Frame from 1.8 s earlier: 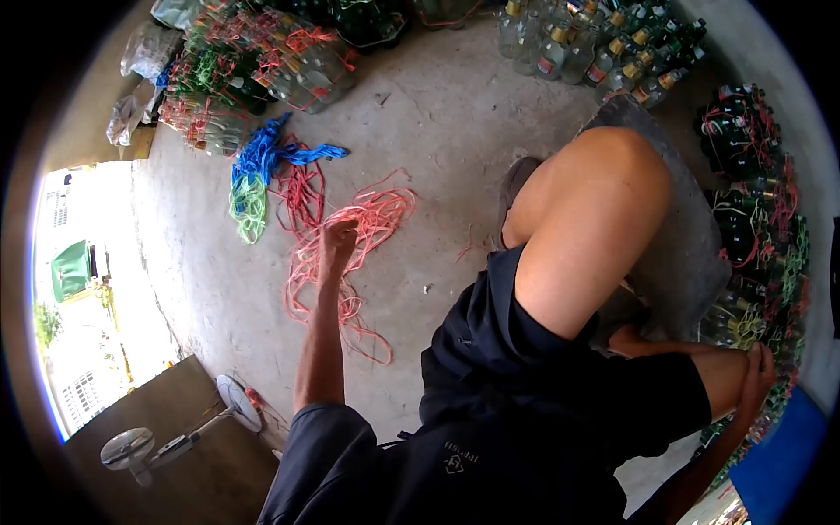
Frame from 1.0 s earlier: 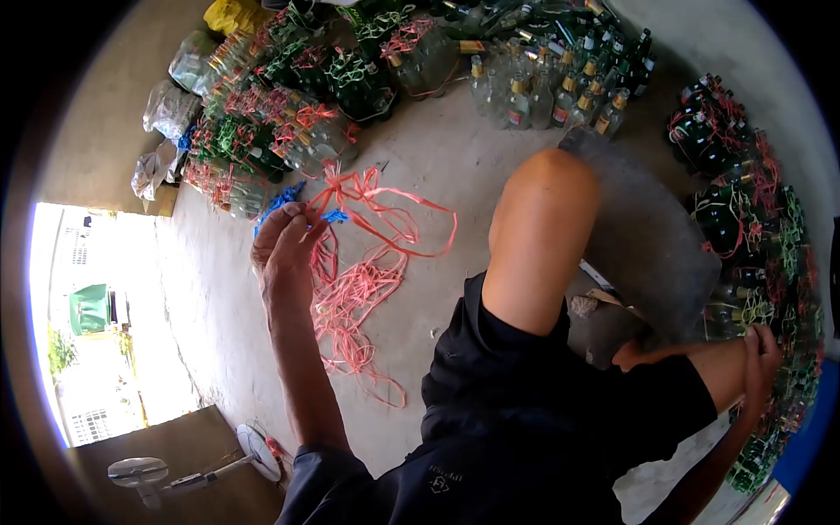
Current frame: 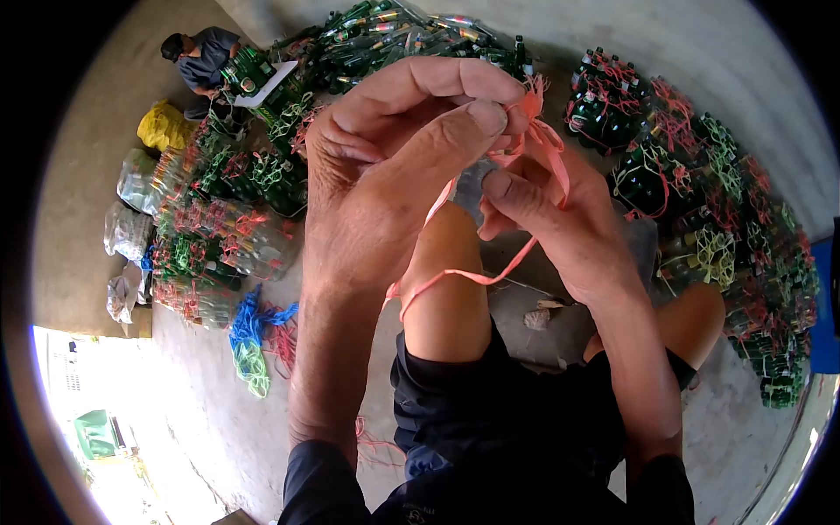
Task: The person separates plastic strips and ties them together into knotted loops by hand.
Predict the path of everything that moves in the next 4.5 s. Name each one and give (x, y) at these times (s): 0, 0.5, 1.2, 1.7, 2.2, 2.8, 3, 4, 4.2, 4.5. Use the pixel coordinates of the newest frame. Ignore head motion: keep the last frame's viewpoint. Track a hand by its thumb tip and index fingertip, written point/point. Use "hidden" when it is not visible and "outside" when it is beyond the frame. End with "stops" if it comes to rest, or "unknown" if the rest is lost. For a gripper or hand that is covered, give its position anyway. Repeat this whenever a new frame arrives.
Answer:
knotted pink plastic strips: (535, 138) (497, 189) (478, 260) (485, 265) (456, 276) (563, 275) (566, 277) (514, 302) (512, 299) (511, 295)
left hand: (475, 110)/(505, 84) (413, 270)/(417, 228) (408, 366)/(407, 353) (391, 342)/(391, 339) (306, 360)/(308, 358) (319, 359)/(320, 350) (365, 361)/(364, 344) (337, 350)/(346, 349) (331, 347)/(340, 346) (321, 346)/(329, 345)
right hand: (493, 163)/(483, 147) (646, 93)/(607, 86) (711, 86)/(682, 103) (737, 101)/(718, 131) (745, 133)/(728, 147) (791, 170)/(789, 183) (788, 178)/(787, 188) (793, 187)/(788, 191) (796, 190)/(791, 194) (800, 194)/(792, 192)

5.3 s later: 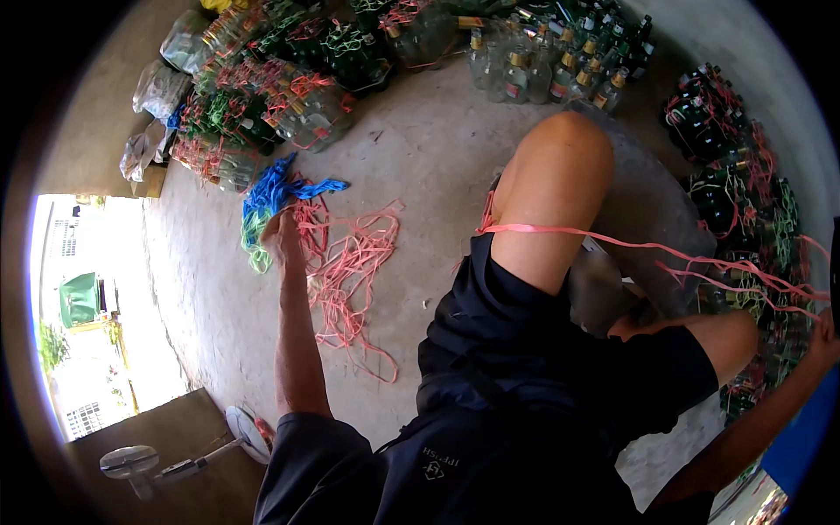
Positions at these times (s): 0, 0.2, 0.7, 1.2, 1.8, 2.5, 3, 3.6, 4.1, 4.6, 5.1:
knotted pink plastic strips: (650, 247) (649, 248) (664, 250) (687, 205) (795, 266) (792, 239) (779, 226) (748, 224) (741, 232) (734, 245) (732, 259)
left hand: (287, 212)/(292, 209) (277, 238)/(261, 223) (482, 233)/(489, 228) (551, 159)/(552, 137) (737, 78)/(740, 64) unknown

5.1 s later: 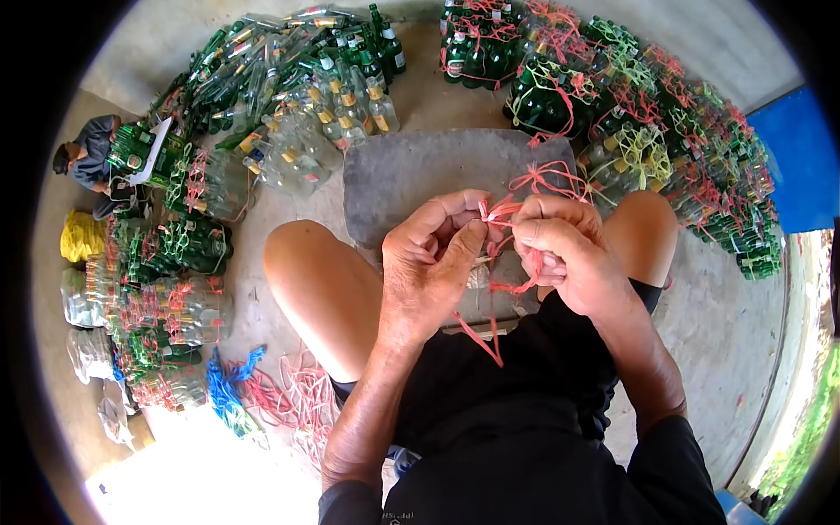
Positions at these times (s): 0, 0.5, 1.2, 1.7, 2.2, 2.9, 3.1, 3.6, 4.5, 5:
knotted pink plastic strips: (499, 215) (503, 221) (499, 247) (485, 251) (485, 254) (489, 258) (490, 260) (497, 275) (497, 283) (496, 287)
left hand: (480, 226)/(486, 202) (473, 228)/(489, 199) (471, 238)/(484, 223) (464, 242)/(472, 227) (464, 250)/(465, 243) (471, 257)/(474, 250) (478, 261)/(477, 252) (478, 270)/(479, 258) (477, 273)/(483, 266) (477, 278)/(483, 271)
right hand: (524, 227)/(525, 244) (534, 210)/(547, 236) (525, 181)/(550, 219) (538, 208)/(524, 242) (522, 249)/(521, 264) (506, 260)/(505, 242) (496, 269)/(498, 256) (501, 263)/(498, 256) (500, 264)/(500, 267) (501, 278)/(507, 276)

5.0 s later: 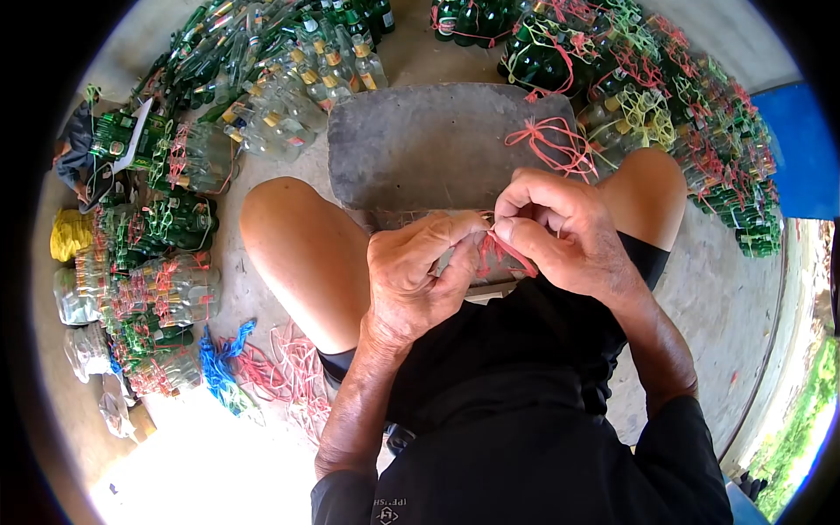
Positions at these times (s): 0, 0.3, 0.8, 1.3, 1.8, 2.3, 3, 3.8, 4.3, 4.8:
knotted pink plastic strips: (496, 241) (493, 243) (481, 235) (488, 235) (490, 230) (523, 222) (515, 125) (477, 71) (475, 76) (471, 83)
left hand: (473, 231)/(481, 222) (467, 231)/(474, 222) (459, 230)/(469, 220) (472, 237)/(481, 221) (475, 233)/(483, 220) (505, 225)/(512, 218) (497, 126)/(505, 114) (468, 79)/(471, 75) (463, 83)/(470, 78) (458, 93)/(461, 89)
right hand: (503, 231)/(509, 228) (498, 220)/(497, 223) (497, 241)/(494, 230) (509, 236)/(507, 227) (510, 231)/(503, 222) (537, 231)/(543, 230) (529, 122)/(531, 108) (486, 71)/(482, 66) (484, 78)/(480, 71) (485, 85)/(480, 74)

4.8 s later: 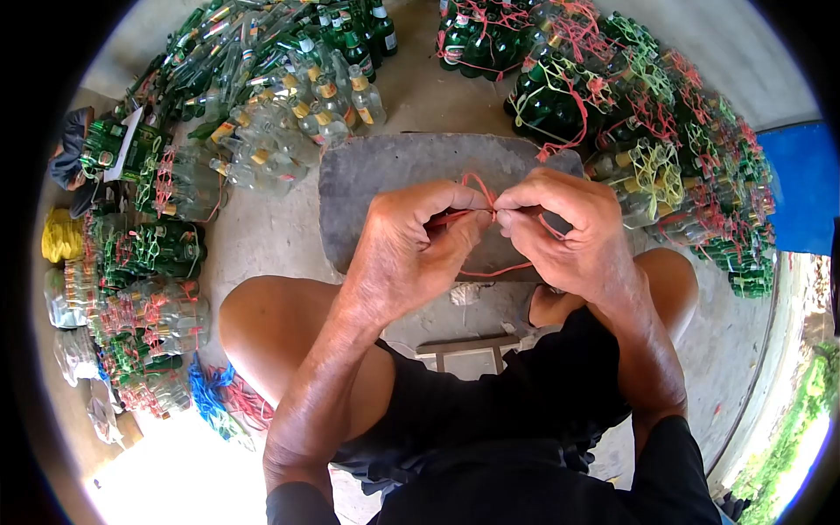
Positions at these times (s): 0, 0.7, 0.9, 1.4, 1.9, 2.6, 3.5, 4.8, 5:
knotted pink plastic strips: (492, 210) (495, 232) (499, 229) (490, 214) (490, 210) (504, 232) (492, 230) stops
left hand: (475, 220)/(478, 212) (480, 214)/(486, 220) (476, 211)/(483, 223) (469, 199)/(477, 210) (473, 205)/(481, 210) (482, 214)/(480, 207) (473, 224)/(480, 209) (460, 231)/(467, 227) (460, 234)/(470, 230)
right hand: (509, 216)/(506, 205) (509, 219)/(506, 210) (511, 214)/(500, 204) (502, 233)/(512, 217) (501, 213)/(506, 199) (503, 209)/(498, 214) (499, 213)/(497, 214) (502, 222)/(498, 231) (505, 219)/(499, 227)

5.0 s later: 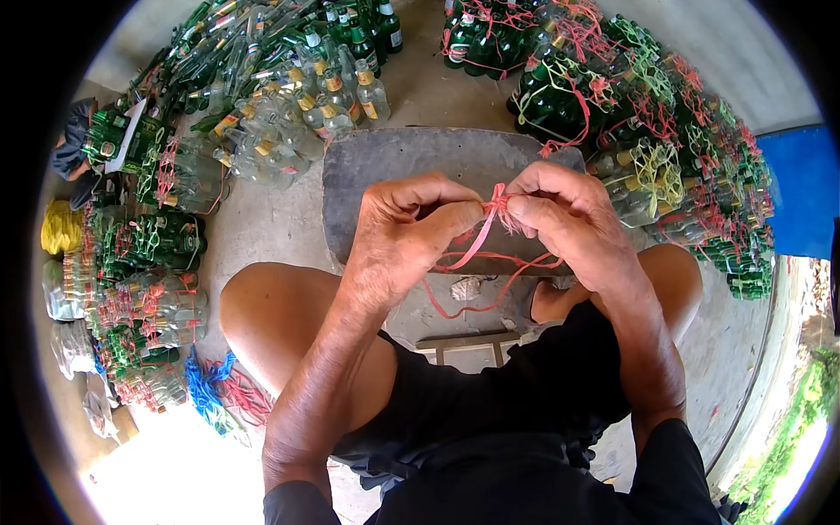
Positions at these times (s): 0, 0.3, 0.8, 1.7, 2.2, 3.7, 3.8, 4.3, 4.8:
left hand: (470, 214)/(479, 212) (469, 211)/(478, 206) (464, 193)/(477, 192) (477, 213)/(479, 206) (461, 210)/(467, 208) (465, 214)/(470, 208) (465, 213)/(470, 206) (466, 211)/(469, 204) (460, 202)/(467, 202)
right hand: (515, 200)/(508, 209) (505, 201)/(499, 206) (512, 196)/(505, 196) (511, 200)/(511, 199) (519, 190)/(512, 198) (514, 194)/(504, 199) (512, 194)/(501, 197) (512, 190)/(501, 190) (529, 179)/(535, 175)

